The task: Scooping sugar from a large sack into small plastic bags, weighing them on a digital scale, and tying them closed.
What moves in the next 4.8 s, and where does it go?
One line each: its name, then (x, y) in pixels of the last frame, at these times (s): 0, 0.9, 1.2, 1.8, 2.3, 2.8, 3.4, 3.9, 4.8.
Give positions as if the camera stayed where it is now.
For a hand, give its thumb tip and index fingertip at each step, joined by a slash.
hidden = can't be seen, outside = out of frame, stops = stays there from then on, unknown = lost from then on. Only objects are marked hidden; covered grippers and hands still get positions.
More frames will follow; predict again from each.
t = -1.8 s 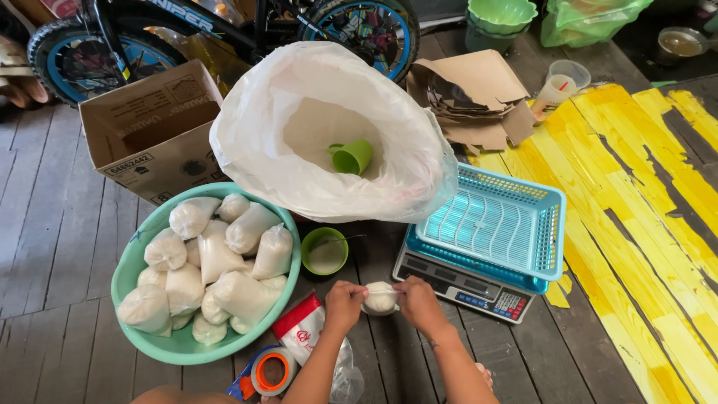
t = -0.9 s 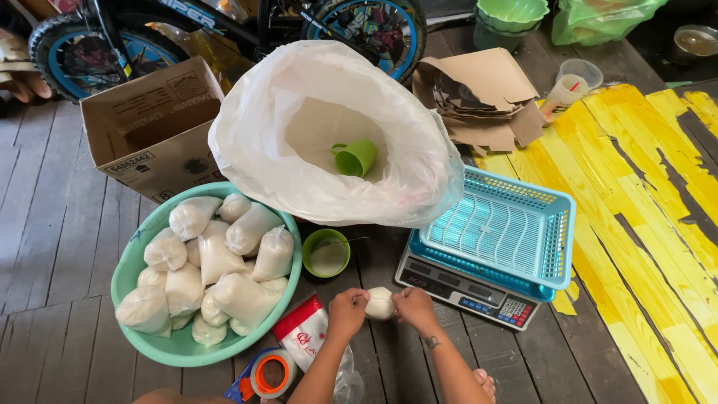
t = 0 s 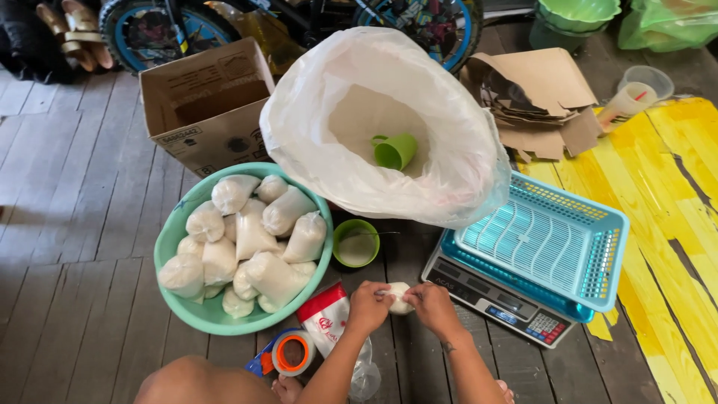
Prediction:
small plastic bag of sugar: (399, 297) (399, 298) (398, 296) (397, 296) (397, 297) (396, 295) (396, 297) (399, 295) (399, 315)
left hand: (392, 295)/(390, 289) (387, 287)/(378, 288) (390, 286)/(389, 289) (382, 287)/(382, 290) (378, 288)/(381, 297) (381, 284)/(382, 284) (380, 288)/(380, 294) (386, 282)/(381, 293) (396, 299)/(396, 308)
right hand: (405, 297)/(405, 297) (416, 291)/(410, 290) (414, 298)/(409, 292) (416, 294)/(413, 296) (414, 294)/(410, 306) (415, 294)/(408, 294) (412, 300)/(412, 295) (413, 299)/(419, 313) (409, 310)/(408, 321)

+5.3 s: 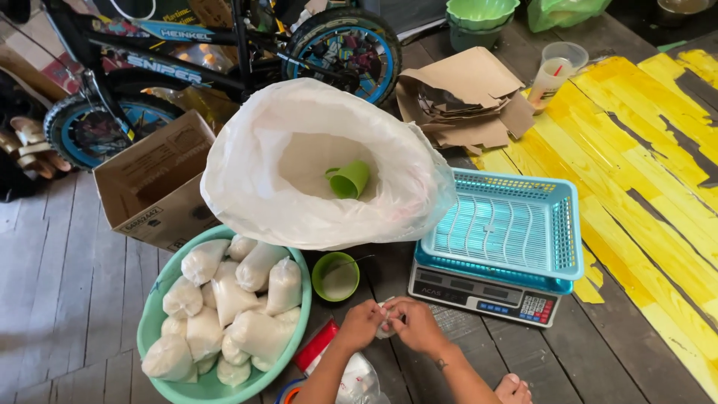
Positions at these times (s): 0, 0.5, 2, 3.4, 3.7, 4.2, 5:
left hand: (385, 310)/(382, 320) (395, 323)/(387, 331) (386, 316)/(387, 316) (385, 323)/(387, 323) (378, 318)/(385, 321) (385, 318)/(385, 322) (387, 311)/(392, 317)
right hand: (391, 321)/(389, 327) (394, 323)/(400, 326) (394, 320)/(394, 322) (400, 328)/(403, 330) (402, 322)/(403, 329) (405, 325)/(406, 330) (408, 332)/(404, 334)

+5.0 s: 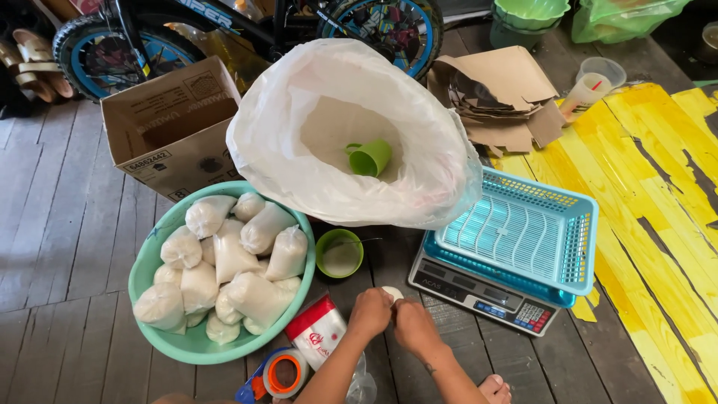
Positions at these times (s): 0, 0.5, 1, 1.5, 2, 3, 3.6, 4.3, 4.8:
small plastic bag of sugar: (392, 297) (387, 304) (393, 304) (387, 307) stops
left hand: (387, 297)/(389, 303) (383, 302)/(387, 309) (391, 310)/(394, 311) (379, 305)/(385, 306) (375, 307)/(380, 305) (373, 312)/(378, 320) (376, 313)/(378, 315) (374, 305)/(383, 304) (376, 304)/(382, 299)
right hand: (403, 320)/(399, 322) (389, 308)/(390, 316) (396, 294)/(403, 309) (389, 305)/(388, 306) (390, 308)/(386, 312) (381, 313)/(385, 312) (382, 315)/(383, 320) (392, 310)/(394, 305) (392, 310)/(396, 297)

